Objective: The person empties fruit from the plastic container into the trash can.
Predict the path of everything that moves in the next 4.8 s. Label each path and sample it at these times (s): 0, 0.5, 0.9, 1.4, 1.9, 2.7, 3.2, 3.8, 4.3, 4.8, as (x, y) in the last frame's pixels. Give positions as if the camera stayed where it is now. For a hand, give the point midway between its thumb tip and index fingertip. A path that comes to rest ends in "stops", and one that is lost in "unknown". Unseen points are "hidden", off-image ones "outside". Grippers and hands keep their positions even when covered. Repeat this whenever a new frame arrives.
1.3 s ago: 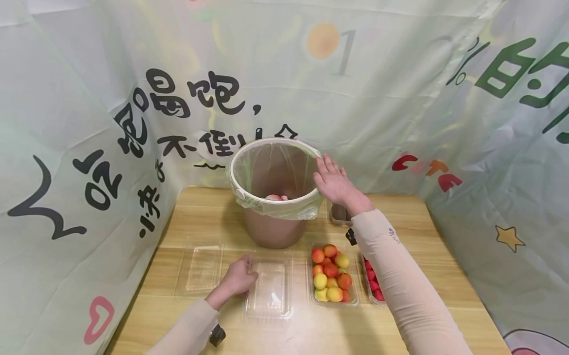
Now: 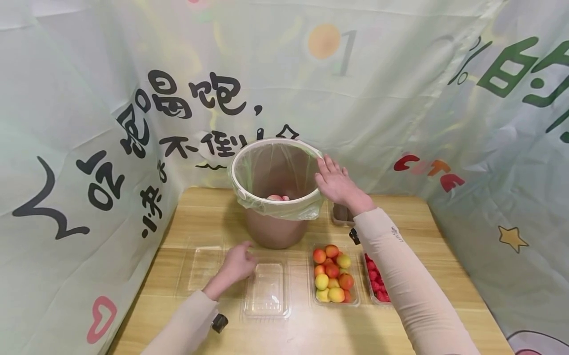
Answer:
clear plastic apricot container: (333, 275) (333, 275) (333, 275) (333, 275) (335, 276) (329, 271) (317, 269) (313, 261) (311, 252) (308, 237)
bunch of yellow and orange apricots: (333, 274) (333, 274) (333, 274) (333, 274) (333, 274) (329, 269) (317, 268) (312, 260) (311, 251) (307, 236)
left hand: (260, 254) (296, 259) (306, 260) (315, 261) (321, 269) (319, 261) (304, 259) (297, 250) (295, 239) (290, 223)

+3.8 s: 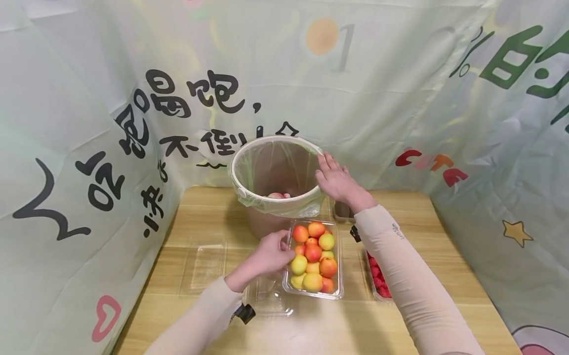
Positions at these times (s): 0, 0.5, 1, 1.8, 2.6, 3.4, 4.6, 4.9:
clear plastic apricot container: (314, 258) (312, 250) (308, 235) (288, 189) (279, 159) (273, 148) (270, 145) (270, 145)
bunch of yellow and orange apricots: (313, 257) (311, 248) (307, 234) (287, 189) (275, 157) (271, 147) stops
left hand: (298, 248) (295, 237) (290, 221) (268, 181) (261, 155) (254, 142) stops

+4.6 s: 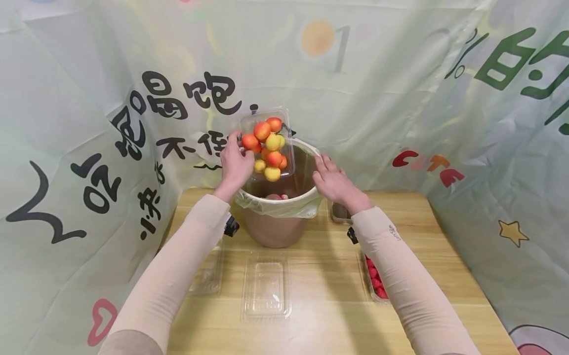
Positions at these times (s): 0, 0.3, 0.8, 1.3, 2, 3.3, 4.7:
bunch of yellow and orange apricots: (266, 148) (266, 149) (263, 156) (265, 152) (267, 159) (283, 197) hidden

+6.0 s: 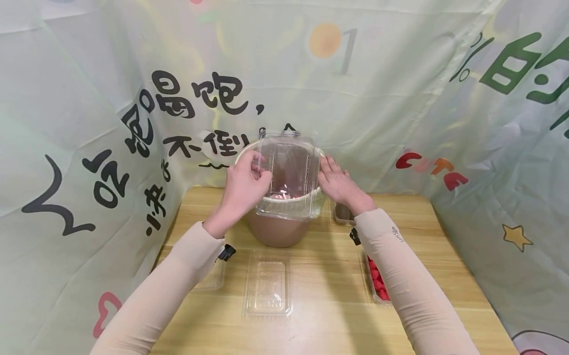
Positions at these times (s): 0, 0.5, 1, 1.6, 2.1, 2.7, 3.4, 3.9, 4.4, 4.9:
clear plastic apricot container: (289, 175) (291, 198) (298, 215) (308, 243) (310, 258) (319, 267) (326, 279) (325, 277) (328, 283) (329, 285)
left hand: (269, 167) (274, 186) (281, 206) (290, 233) (295, 249) (306, 263) (313, 274) stops

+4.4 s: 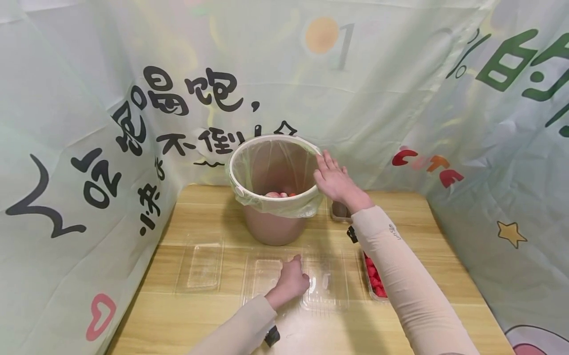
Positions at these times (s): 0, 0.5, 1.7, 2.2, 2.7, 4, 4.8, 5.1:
left hand: (306, 268) (305, 272) (286, 242) (228, 185) (237, 152) (243, 155) (244, 155) unknown
right hand: (322, 160) (322, 160) (322, 159) (322, 159) (326, 157) (373, 190) (368, 203) (369, 207)

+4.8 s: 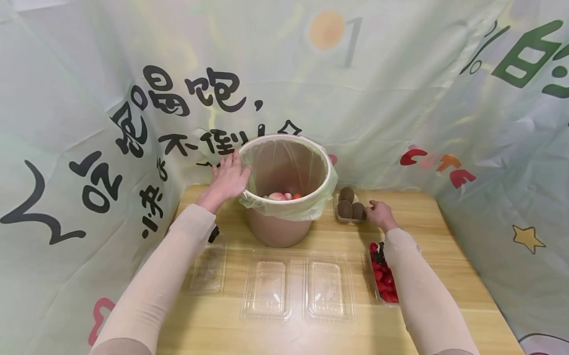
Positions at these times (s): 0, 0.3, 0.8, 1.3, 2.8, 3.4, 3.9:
clear plastic container of kiwis: (349, 207) (349, 207) (350, 207) (350, 207) (350, 193) (353, 174) (358, 163)
right hand: (375, 204) (375, 208) (376, 212) (373, 212) (374, 195) (379, 178) (383, 164)

